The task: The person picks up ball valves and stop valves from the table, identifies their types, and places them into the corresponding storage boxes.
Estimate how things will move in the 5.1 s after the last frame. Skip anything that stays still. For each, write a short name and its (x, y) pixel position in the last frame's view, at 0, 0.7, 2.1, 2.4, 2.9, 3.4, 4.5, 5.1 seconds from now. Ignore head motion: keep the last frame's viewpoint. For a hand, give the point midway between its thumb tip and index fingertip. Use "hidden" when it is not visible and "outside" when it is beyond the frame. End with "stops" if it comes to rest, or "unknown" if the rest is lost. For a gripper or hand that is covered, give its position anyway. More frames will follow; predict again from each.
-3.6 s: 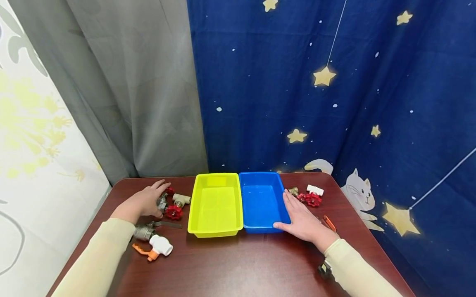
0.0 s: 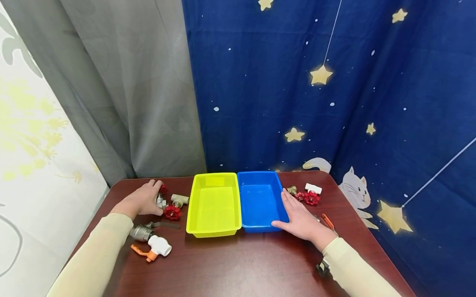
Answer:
silver stop valve with red handwheel: (161, 198) (162, 192) (180, 184) (183, 183) (191, 182) (201, 181) (219, 182) (223, 183)
left hand: (158, 199) (160, 192) (179, 186) (182, 184) (190, 183) (201, 182) (217, 183) (222, 185)

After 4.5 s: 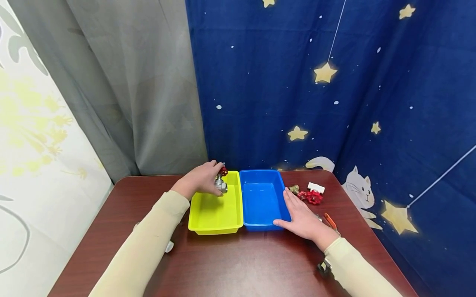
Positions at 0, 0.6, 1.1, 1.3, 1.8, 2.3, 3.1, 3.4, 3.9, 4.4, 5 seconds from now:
silver stop valve with red handwheel: (221, 181) (225, 182) (227, 182) (227, 182) (230, 184) (230, 186) (231, 188) (231, 189) stops
left hand: (219, 181) (224, 184) (225, 182) (225, 182) (227, 183) (228, 184) (228, 187) (228, 188) stops

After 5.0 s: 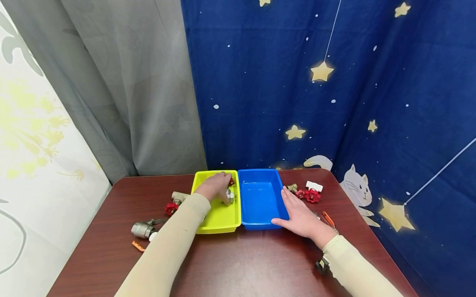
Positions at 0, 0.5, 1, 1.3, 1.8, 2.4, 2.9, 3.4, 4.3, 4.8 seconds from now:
left hand: (227, 191) (227, 191) (227, 190) (227, 187) (219, 178) (201, 175) (190, 180) (181, 187) (177, 201) (178, 204)

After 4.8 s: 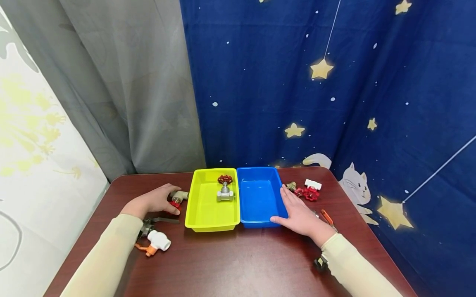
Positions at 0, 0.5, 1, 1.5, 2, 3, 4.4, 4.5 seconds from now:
beige stop valve with red handwheel: (177, 200) (177, 200) (177, 200) (176, 201) (176, 201) (175, 197) (183, 184) (184, 184)
left hand: (176, 202) (176, 203) (176, 203) (175, 203) (174, 202) (173, 196) (181, 185) (182, 184)

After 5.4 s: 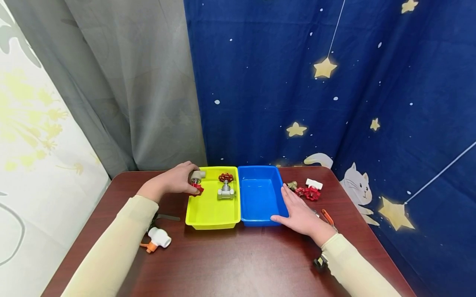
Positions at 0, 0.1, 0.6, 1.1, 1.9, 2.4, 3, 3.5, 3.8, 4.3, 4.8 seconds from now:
beige stop valve with red handwheel: (196, 181) (198, 181) (205, 180) (209, 179) (212, 182) (212, 183) (212, 186) stops
left hand: (195, 182) (196, 182) (203, 181) (207, 180) (211, 182) (209, 183) (209, 185) (209, 189) stops

